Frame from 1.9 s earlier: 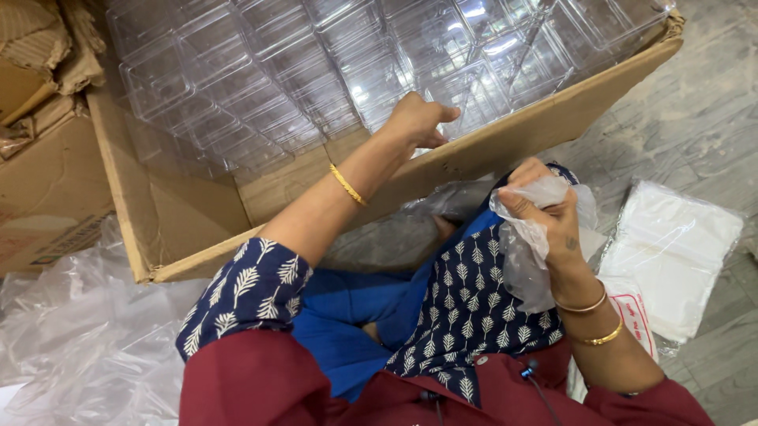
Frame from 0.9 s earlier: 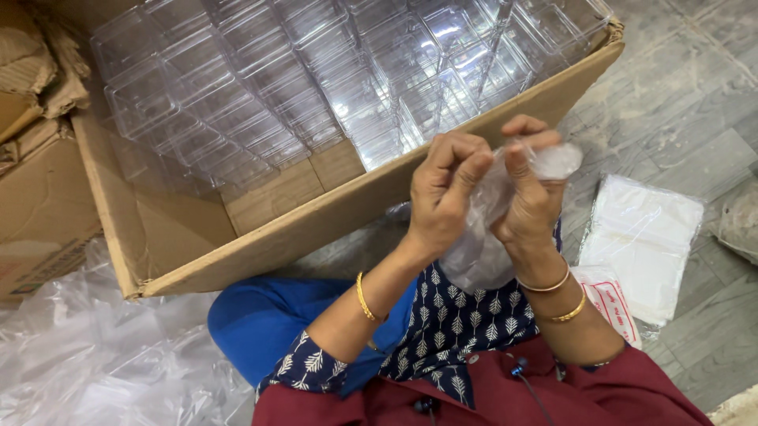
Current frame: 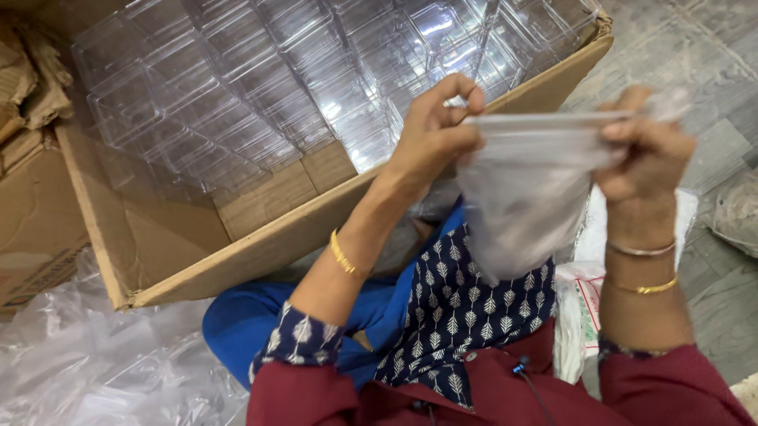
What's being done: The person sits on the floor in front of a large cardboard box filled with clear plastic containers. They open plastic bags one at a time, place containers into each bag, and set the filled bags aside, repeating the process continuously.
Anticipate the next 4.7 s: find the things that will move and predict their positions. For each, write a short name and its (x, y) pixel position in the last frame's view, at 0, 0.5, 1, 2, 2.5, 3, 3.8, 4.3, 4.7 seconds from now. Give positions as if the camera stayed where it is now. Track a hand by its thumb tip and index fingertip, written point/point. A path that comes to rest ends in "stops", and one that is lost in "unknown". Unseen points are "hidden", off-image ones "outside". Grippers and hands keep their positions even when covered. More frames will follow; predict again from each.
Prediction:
bunch of thin clear plastic bags: (666, 104) (581, 168) (670, 45) (489, 214) (483, 222) (508, 222) (505, 224) (499, 222) (487, 225)
clear plastic bag: (527, 189) (547, 84) (563, 102) (86, 311) hidden hidden hidden hidden hidden
clear plastic container: hidden (536, 42) (551, 78) (87, 314) hidden hidden hidden hidden hidden
clear plastic container: hidden hidden hidden hidden hidden (356, 84) (353, 79) (399, 62) (409, 72)
left hand: (474, 125)/(471, 105) (492, 42)/(484, 33) (489, 57)/(492, 55) (42, 352)/(70, 355) outside (343, 91)/(333, 100) (352, 87)/(316, 86) (401, 83)/(367, 83) (495, 160)/(480, 141)
right hand: (604, 119)/(626, 135) (585, 39)/(590, 41) (629, 36)/(618, 39) (483, 185)/(474, 122) (478, 152)/(490, 152) (498, 169)/(504, 174) (494, 174)/(504, 173) (510, 158)/(518, 152) (510, 142)/(505, 149)

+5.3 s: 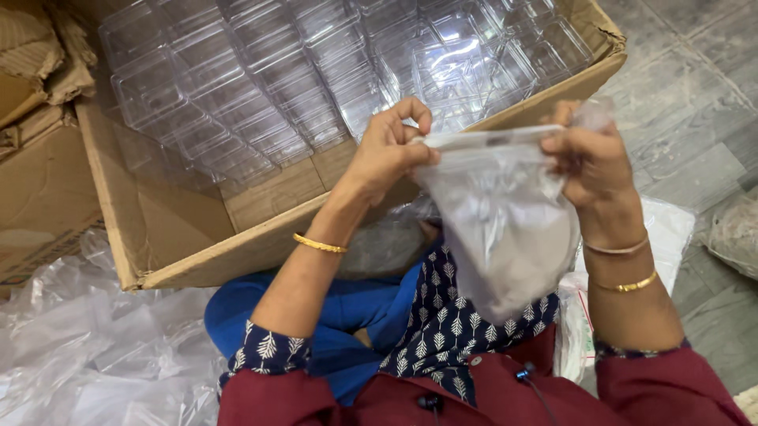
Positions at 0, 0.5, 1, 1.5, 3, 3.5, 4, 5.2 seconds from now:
bunch of thin clear plastic bags: (595, 115) (616, 136) (664, 296) (598, 291) (478, 227) (459, 225) (455, 222) (556, 119)
clear plastic bag: (500, 219) (495, 108) (570, 235) (531, 262) hidden hidden hidden hidden
clear plastic container: (439, 92) (453, 106) (533, 212) (526, 254) hidden hidden hidden hidden
left hand: (439, 155)/(427, 131) (415, 89)/(412, 87) (489, 189)/(493, 191) (484, 221)/(484, 219) outside/(12, 328) (405, 177)/(394, 163) (422, 173)/(417, 167) (394, 113)/(387, 106)
right hand: (552, 142)/(567, 142) (510, 104)/(522, 85) (599, 167)/(596, 160) (552, 230)/(547, 232) (482, 172)/(473, 164) (456, 171)/(463, 160) (440, 165)/(450, 157) (473, 92)/(481, 81)

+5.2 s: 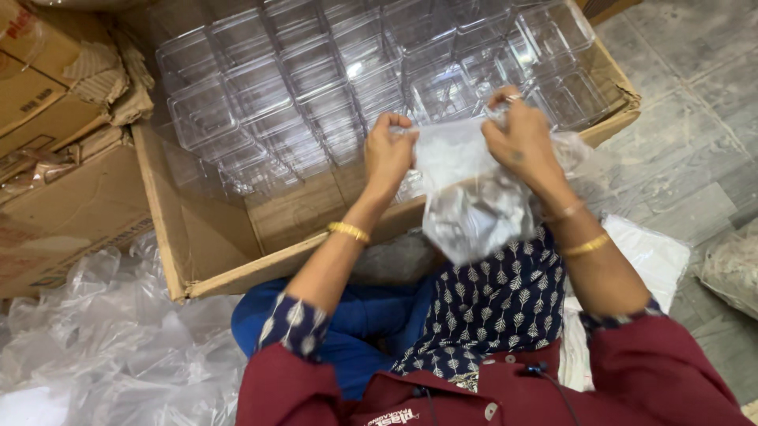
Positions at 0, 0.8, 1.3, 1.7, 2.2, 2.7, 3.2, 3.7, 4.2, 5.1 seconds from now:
bunch of thin clear plastic bags: (568, 154) (585, 148) (595, 192) (592, 221) (575, 215) (499, 218) (472, 231) (475, 227) (473, 214) hidden
clear plastic bag: (470, 189) (459, 146) (498, 183) (509, 227) (507, 298) (34, 349) hidden hidden hidden hidden
clear plastic container: hidden (444, 155) (488, 153) (504, 197) (505, 316) (27, 394) hidden hidden hidden hidden
left hand: (415, 137)/(409, 130) (409, 145)/(414, 148) (445, 130)/(453, 124) (454, 154)/(462, 157) (477, 260)/(468, 271) outside/(39, 340) (52, 288)/(65, 288) (462, 196)/(450, 193) (447, 195)/(440, 193) (423, 178)/(418, 178)
right hand: (491, 123)/(499, 113) (472, 135)/(478, 128) (534, 116)/(534, 139) (537, 150)/(513, 148) (489, 188)/(487, 199) (510, 183)/(510, 143) (480, 185)/(486, 178) (477, 187)/(490, 173) (478, 176)/(501, 170) (511, 164)/(530, 169)

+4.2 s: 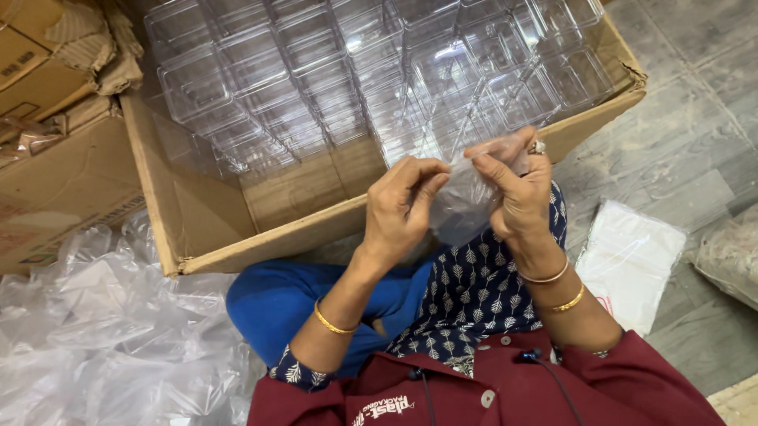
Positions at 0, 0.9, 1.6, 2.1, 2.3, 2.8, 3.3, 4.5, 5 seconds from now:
bunch of thin clear plastic bags: (471, 195) hidden (556, 142) (557, 136) (564, 131) (647, 218) (579, 212) hidden hidden
clear plastic bag: hidden (462, 196) (437, 147) (436, 140) (434, 139) (503, 252) (487, 208) hidden hidden
clear plastic bag: hidden hidden hidden hidden hidden hidden hidden (486, 172) (467, 192)
clear plastic container: hidden hidden (433, 88) (427, 86) (426, 86) (491, 162) (480, 194) hidden hidden
left hand: (446, 175)/(439, 173) (422, 159)/(417, 159) (400, 104)/(391, 98) (398, 99)/(392, 97) (393, 95)/(390, 88) (443, 171)/(441, 174) (429, 149)/(425, 138) unknown
right hand: (478, 157)/(502, 151) (511, 147)/(530, 151) (468, 100)/(471, 96) (468, 91)/(463, 86) (462, 87)/(458, 84) (538, 145)/(538, 164) (504, 143)/(501, 152) (492, 137)/(481, 122) (469, 156)/(469, 139)

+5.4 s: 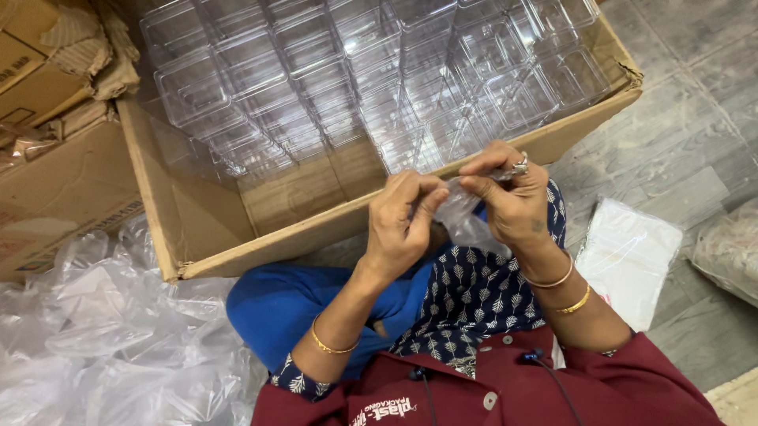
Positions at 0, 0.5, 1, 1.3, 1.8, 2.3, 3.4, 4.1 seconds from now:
clear plastic bag: (468, 219) (477, 238) (507, 263) (543, 146) (548, 59) (670, 123) (499, 287) (18, 399)
clear plastic container: hidden hidden hidden hidden (524, 26) (584, 114) (491, 312) (15, 400)
left hand: (444, 189)/(435, 189) (453, 190)/(439, 192) (464, 191)/(456, 200) (502, 82)/(508, 69) (487, 43)/(486, 33) (566, 123)/(567, 120) (520, 327)/(528, 298) (3, 421)/(13, 419)
right hand: (464, 180)/(470, 169) (467, 184)/(465, 186) (561, 160)/(571, 179) (599, 66)/(614, 75) (557, 30)/(550, 25) (660, 106)/(652, 89) (493, 208)/(492, 212) (453, 237)/(452, 223)

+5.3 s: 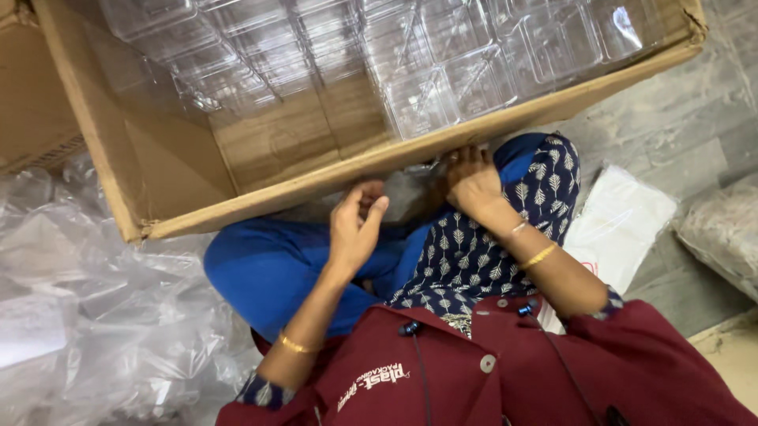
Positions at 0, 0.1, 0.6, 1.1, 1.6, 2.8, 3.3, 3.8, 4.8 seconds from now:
folded stack of whitish plastic bags: (420, 178) (420, 178) (409, 178) (422, 174) (419, 159) (443, 178) (428, 202) (440, 201) (433, 191)
left hand: (381, 204)/(376, 191) (387, 194)/(376, 177) (407, 199)/(396, 175) (392, 186)/(391, 186) (376, 160)/(371, 151) (412, 168)/(405, 162) (380, 172)/(380, 172) (420, 178)/(406, 178) (431, 202)/(414, 189)
right hand: (452, 188)/(459, 151) (444, 183)/(451, 149) (421, 182)/(414, 170) (437, 167)/(433, 145) (459, 180)/(448, 128) (444, 154)/(454, 118) (440, 175)/(462, 153) (439, 180)/(463, 165) (434, 153)/(436, 163)

